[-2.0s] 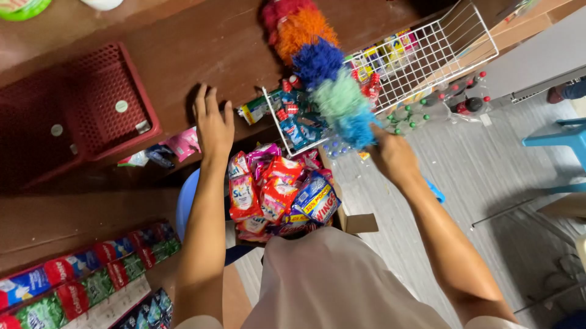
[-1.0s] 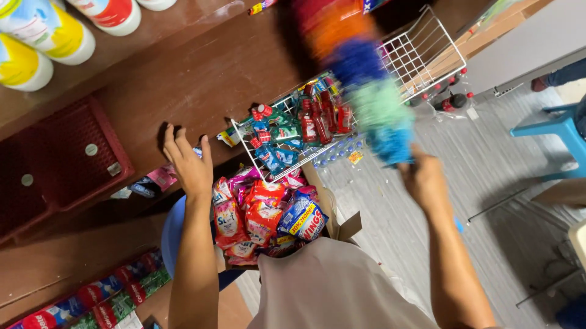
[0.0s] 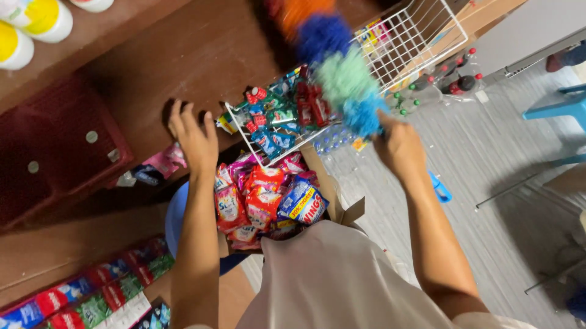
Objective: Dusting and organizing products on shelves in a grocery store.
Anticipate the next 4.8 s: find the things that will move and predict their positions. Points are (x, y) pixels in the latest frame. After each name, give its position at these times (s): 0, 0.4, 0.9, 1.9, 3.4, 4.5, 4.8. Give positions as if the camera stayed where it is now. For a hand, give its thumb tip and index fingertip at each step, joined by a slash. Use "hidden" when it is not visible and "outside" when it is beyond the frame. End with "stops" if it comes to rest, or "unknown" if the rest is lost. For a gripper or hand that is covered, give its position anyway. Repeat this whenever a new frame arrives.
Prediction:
multicolored duster with blue handle: (341, 69) (317, 75) (330, 64) (368, 36) (331, 8) (252, 83) (336, 1)
bunch of orange Tide detergent sachets: hidden hidden hidden hidden (182, 83) (170, 160) (171, 163)
left hand: (208, 115)/(191, 104) (217, 116)/(197, 105) (220, 121)/(204, 110) outside (190, 110)/(170, 108) (179, 182)/(167, 184) (181, 186)/(169, 188)
right hand: (372, 137)/(374, 111) (356, 132)/(354, 109) (367, 129)/(367, 104) (391, 106)/(393, 81) (352, 80)/(354, 50) (317, 132)/(308, 105) (360, 65)/(362, 38)

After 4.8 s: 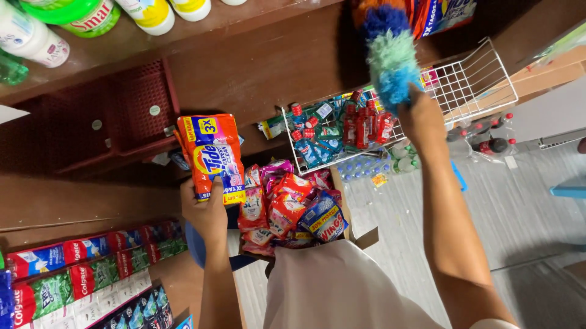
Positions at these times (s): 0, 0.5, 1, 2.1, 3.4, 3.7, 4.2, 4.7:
multicolored duster with blue handle: (391, 48) (306, 80) (314, 73) (272, 175) (316, 64) (276, 111) (330, 112) (552, 106)
bunch of orange Tide detergent sachets: (211, 156) (205, 171) (207, 179) (176, 187) (200, 178) (201, 177) (211, 158) (246, 69)
left hand: (216, 179)/(205, 178) (211, 194)/(198, 193) (212, 202)/(198, 199) (185, 213)/(166, 212) (204, 204)/(188, 200) (203, 203)/(188, 199) (209, 183)/(195, 176) (239, 87)/(227, 76)
right hand: (401, 105)/(407, 83) (349, 140)/(348, 112) (331, 123)/(332, 102) (331, 222)/(315, 194) (340, 122)/(339, 97) (327, 151)/(319, 127) (375, 167)/(366, 151) outside

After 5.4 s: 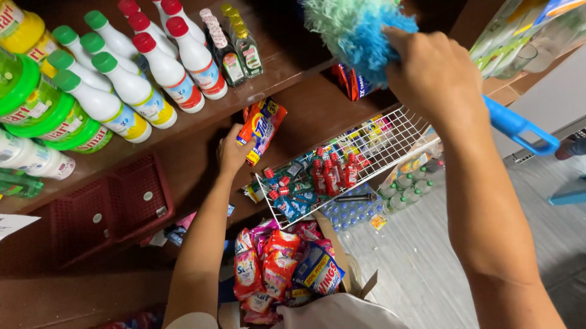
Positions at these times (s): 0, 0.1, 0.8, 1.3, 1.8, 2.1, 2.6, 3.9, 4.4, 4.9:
multicolored duster with blue handle: (353, 20) (324, 26) (317, 11) (395, 13) (366, 73) (408, 23) (349, 92) (373, 203) (341, 171) (341, 171)
left hand: (256, 140)/(246, 131) (257, 139)/(246, 131) (256, 138)/(246, 129) (256, 138)/(246, 129) (254, 137)/(244, 127) (255, 138)/(245, 129) (255, 138)/(245, 129) (256, 146)/(245, 124) (264, 143)/(251, 116) (274, 127)/(262, 115)
right hand: (391, 69)/(380, 35) (379, 71)/(367, 44) (391, 40)/(373, 7) (479, 51)/(456, 19) (455, 128)/(427, 92) (492, 103)/(473, 60) (430, 154)/(398, 117) (442, 221)/(420, 203) (382, 163)/(363, 150) (375, 158)/(363, 147)

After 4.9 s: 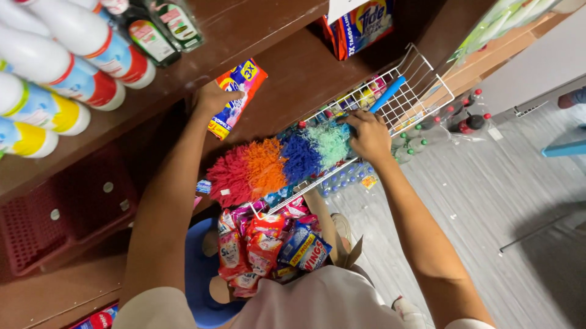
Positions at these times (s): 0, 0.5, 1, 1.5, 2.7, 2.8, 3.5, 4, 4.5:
multicolored duster with blue handle: (319, 149) (318, 148) (318, 145) (317, 151) (287, 162) (283, 169) (337, 184) outside outside
bunch of orange Tide detergent sachets: (237, 95) (282, 47) hidden hidden (196, 92) stops
left hand: (242, 96)/(229, 81) (279, 55)/(263, 32) (281, 41)/(268, 21) (299, 32)/(286, 14) (250, 201)/(238, 177) (236, 200)/(231, 179) (259, 198)/(250, 183) (258, 164)/(224, 133) (247, 135)/(224, 112)
right hand: (357, 134)/(344, 121) (354, 131)/(345, 119) (352, 130)/(346, 117) (352, 136)/(346, 123) (337, 163)/(325, 140) (337, 175)/(325, 152) (397, 192)/(385, 169) outside outside

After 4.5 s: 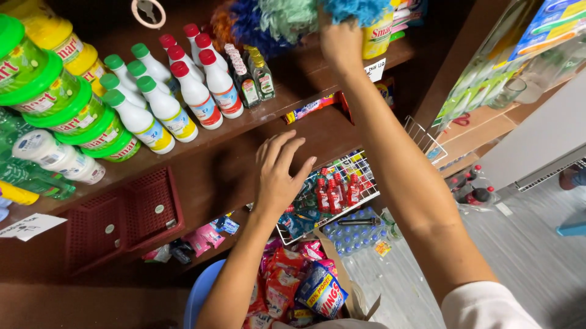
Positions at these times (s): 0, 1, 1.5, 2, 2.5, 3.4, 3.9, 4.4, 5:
multicolored duster with blue handle: (286, 16) (296, 23) (391, 41) (372, 62) (409, 114) (370, 180) (265, 206) (276, 209) (299, 180)
pair of red perforated plastic baskets: (122, 221) (122, 221) (122, 221) (122, 221) (122, 221) (122, 221) (122, 221) (122, 221) (129, 237)
left hand: (311, 159)/(301, 140) (327, 119)/(323, 89) (325, 118)/(317, 89) (324, 126)/(316, 95) (316, 127)/(311, 104) (192, 229)/(179, 226) (244, 249)/(235, 241) (276, 246)/(273, 238) (148, 247)/(131, 251)
right hand: (324, 29)/(331, 24) (328, 36)/(325, 31) (414, 66)/(411, 48) (380, 50)/(378, 33) (448, 137)/(446, 121) (379, 207)/(381, 195) (289, 233)/(281, 216) (310, 270)/(310, 273) (337, 242)/(342, 213)

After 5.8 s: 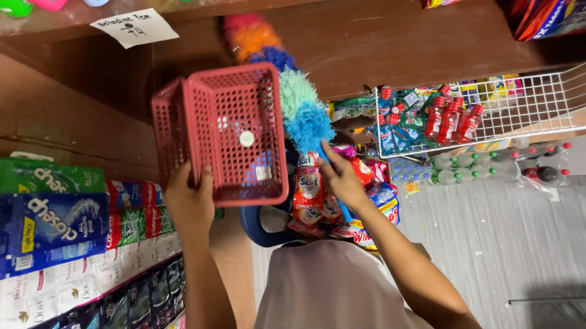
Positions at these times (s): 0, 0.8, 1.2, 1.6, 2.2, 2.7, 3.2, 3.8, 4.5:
multicolored duster with blue handle: (291, 93) (242, 72) (233, 45) (212, 39) (208, 50) (225, 81) (211, 101) (202, 89) (231, 108)
pair of red perforated plastic baskets: (218, 137) (226, 193) (224, 202) (226, 202) (234, 200) (235, 203) (236, 188) (250, 196) (237, 210)
left hand: (206, 167)/(197, 164) (214, 221)/(209, 218) (213, 227)/(208, 222) (216, 226)/(209, 222) (222, 223)/(215, 217) (219, 229)/(212, 221) (219, 216)/(211, 209) (230, 224)/(221, 213) (221, 237)/(214, 231)
right hand: (322, 162)/(325, 141) (284, 132)/(285, 110) (288, 111)/(282, 87) (267, 90)/(256, 63) (259, 93)/(253, 70) (308, 113)/(290, 90) (284, 131)/(270, 116) (280, 125)/(263, 102) (311, 147)/(293, 126)

